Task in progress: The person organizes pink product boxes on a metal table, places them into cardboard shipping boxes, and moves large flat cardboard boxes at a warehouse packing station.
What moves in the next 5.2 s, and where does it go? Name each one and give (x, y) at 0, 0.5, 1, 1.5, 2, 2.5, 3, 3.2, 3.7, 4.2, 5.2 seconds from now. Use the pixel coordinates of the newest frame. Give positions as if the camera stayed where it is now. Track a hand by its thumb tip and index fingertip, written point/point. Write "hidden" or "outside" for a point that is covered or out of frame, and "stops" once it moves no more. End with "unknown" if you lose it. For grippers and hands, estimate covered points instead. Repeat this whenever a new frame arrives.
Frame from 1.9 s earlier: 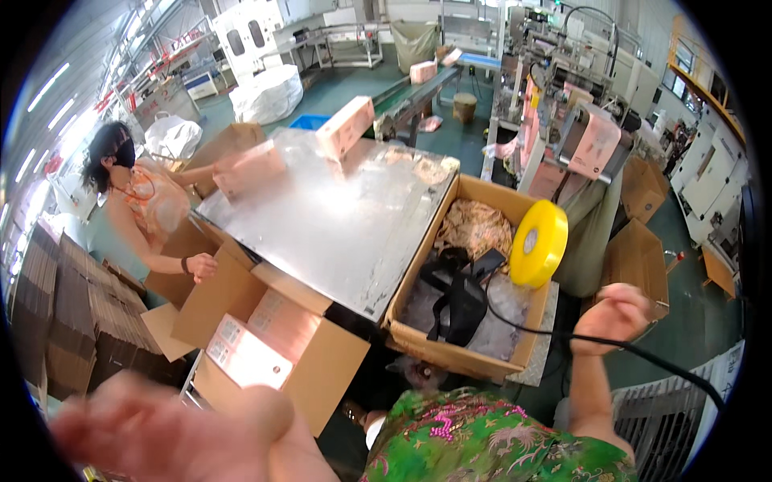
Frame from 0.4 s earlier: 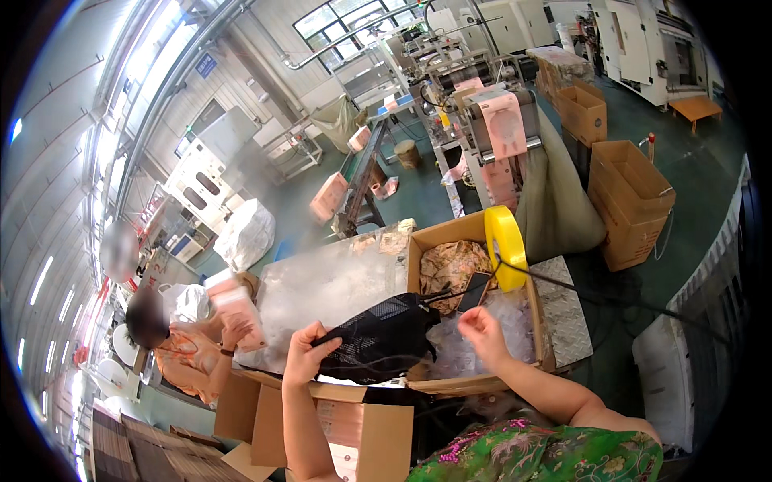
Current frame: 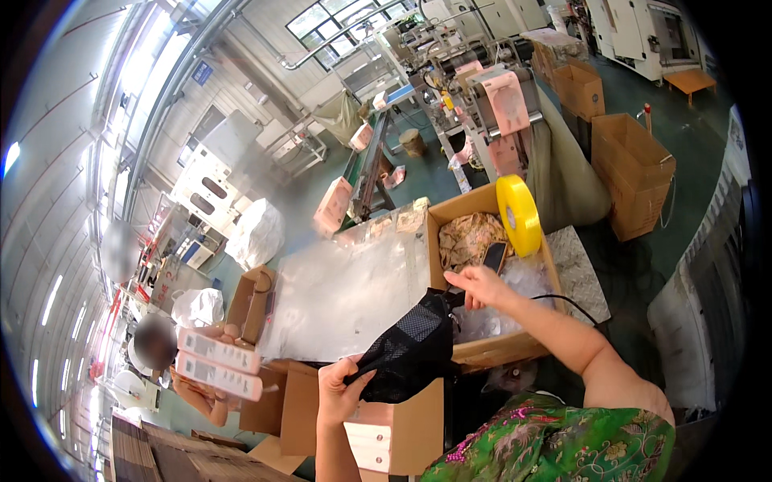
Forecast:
black waist bag: (408, 349) (390, 390) (390, 415) (436, 426) (541, 429) outside hidden hidden hidden hidden hidden
left hand: (375, 370)/(351, 379) (347, 400)/(327, 412) (352, 444)/(333, 454) (413, 455)/(406, 460) outside outside outside outside outside (390, 480)/outside (419, 450)/(432, 457)
right hand: (448, 277)/(459, 290) (428, 320)/(454, 363) (384, 349)/(400, 361) (431, 327)/(456, 352) (563, 345)/(579, 367) (581, 455)/(604, 461) (567, 471)/(586, 475) (574, 454)/(585, 451) (564, 405)/(570, 427) (521, 368)/(521, 376) (463, 439)/(470, 430)

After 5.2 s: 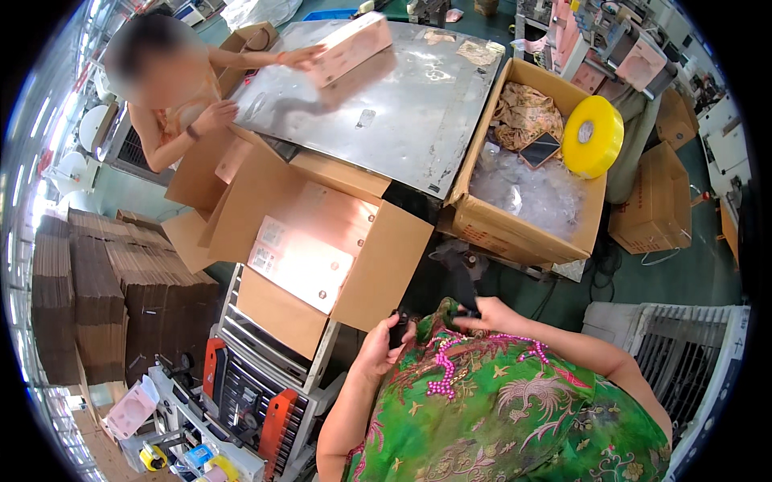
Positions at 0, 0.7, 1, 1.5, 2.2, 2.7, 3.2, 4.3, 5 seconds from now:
left hand: (395, 313)/(406, 327) (438, 317)/(452, 316) (448, 325)/(459, 327) (453, 302)/(464, 317) (451, 326)/(452, 330) (425, 324)/(420, 322) (374, 293)/(372, 290) (388, 298)/(377, 273) (372, 303)/(377, 281)
right hand: (456, 322)/(459, 313) (467, 324)/(476, 302) (480, 321)/(478, 308) (473, 315)/(470, 302) (497, 328)/(488, 308) (460, 308)/(460, 296) (398, 295)/(391, 288) (378, 286)/(370, 269) (385, 293)/(375, 277)

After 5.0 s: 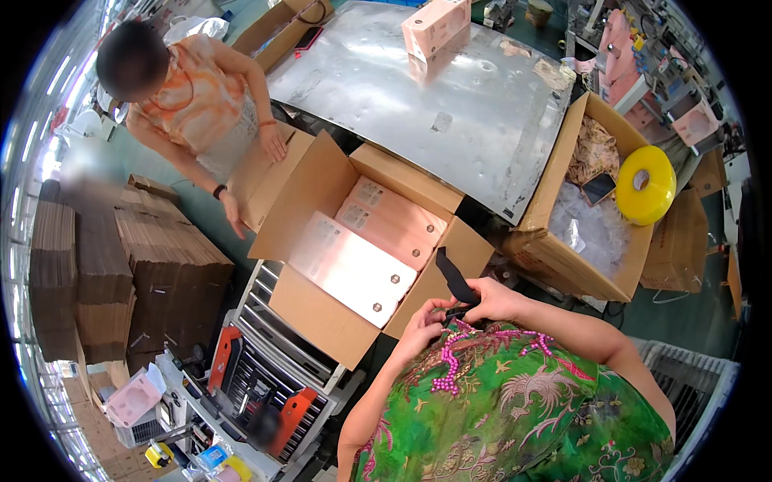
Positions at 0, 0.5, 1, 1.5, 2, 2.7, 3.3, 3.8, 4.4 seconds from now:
left hand: (447, 329)/(452, 307) (471, 339)/(461, 307) (462, 332)/(461, 321) (481, 340)/(478, 320) (498, 342)/(494, 326) (516, 338)/(510, 326) (515, 341)/(505, 321) (509, 340)/(500, 321) (456, 362)/(467, 345)
right hand: (465, 322)/(454, 304) (472, 327)/(455, 307) (473, 332)/(465, 304) (493, 332)/(483, 301) (517, 333)/(513, 303) (530, 334)/(532, 307) (526, 336)/(538, 308) (522, 328)/(531, 305) (492, 348)/(487, 321)

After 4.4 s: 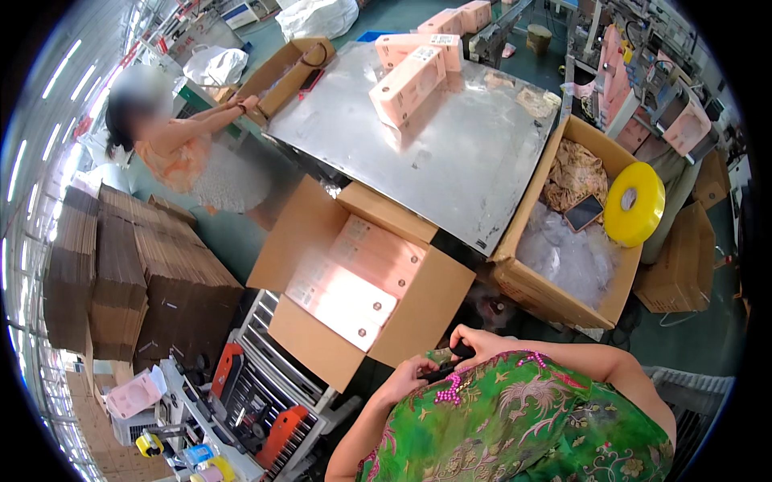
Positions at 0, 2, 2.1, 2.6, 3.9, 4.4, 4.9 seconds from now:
pink product box: (408, 87) (413, 134) (411, 140) (386, 167) (342, 247) (337, 278) (337, 278)
pink product box: (413, 49) (378, 62) (371, 69) (449, 114) (362, 202) (357, 239) (376, 245)
left hand: (425, 383)/(437, 368) (431, 173)/(399, 138) (429, 175)/(396, 143) (415, 191)/(373, 171) (390, 263)/(346, 266) (302, 315)/(279, 329) (313, 370)/(315, 370)
right hand: (457, 371)/(455, 345) (414, 85)/(417, 52) (414, 91)/(411, 56) (505, 108)/(483, 88) (407, 222)/(399, 218) (368, 232)/(350, 208) (355, 268)/(341, 247)

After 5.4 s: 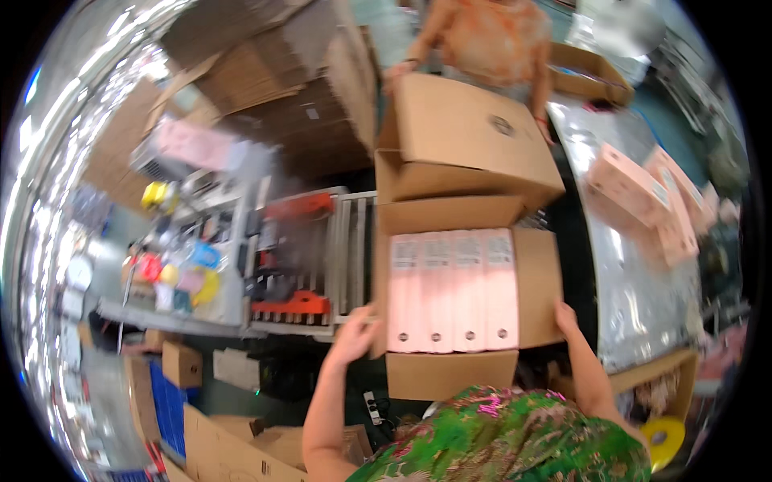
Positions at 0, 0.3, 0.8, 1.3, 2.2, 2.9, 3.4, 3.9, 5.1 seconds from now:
brown cardboard shipping box: (456, 293) (470, 291) (437, 299) (462, 283) (457, 292) (416, 262) (342, 232) (281, 227) hidden
left hand: (378, 323)/(377, 305) (452, 337)/(447, 313) (386, 374)/(366, 370) (417, 301)/(376, 287) (415, 291)/(381, 276) (375, 240)/(360, 226) (339, 222)/(325, 207) (325, 204)/(312, 189) unknown
right hand: (557, 298)/(556, 305) (537, 318)/(540, 287) (437, 346)/(432, 318) (458, 258)/(456, 238) (501, 310)/(496, 289) (470, 253)/(486, 252) (388, 215)/(406, 200) (364, 229)/(371, 219) (599, 305)/(599, 303)

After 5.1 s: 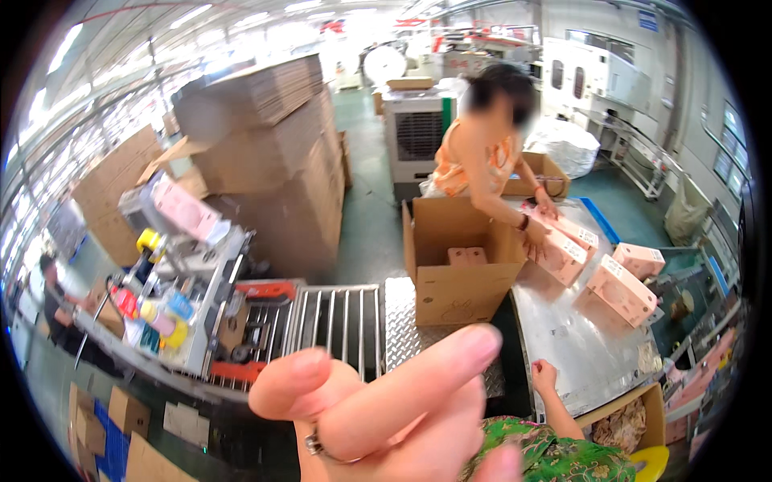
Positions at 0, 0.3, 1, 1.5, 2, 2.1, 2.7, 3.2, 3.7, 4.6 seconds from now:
left hand: (516, 439)/(535, 475) outside outside unknown
right hand: (535, 367)/(534, 367) (492, 354)/(492, 351) (372, 371)/(372, 370) (305, 425)/(302, 418) outside outside outside outside outside (336, 447)/(338, 443)

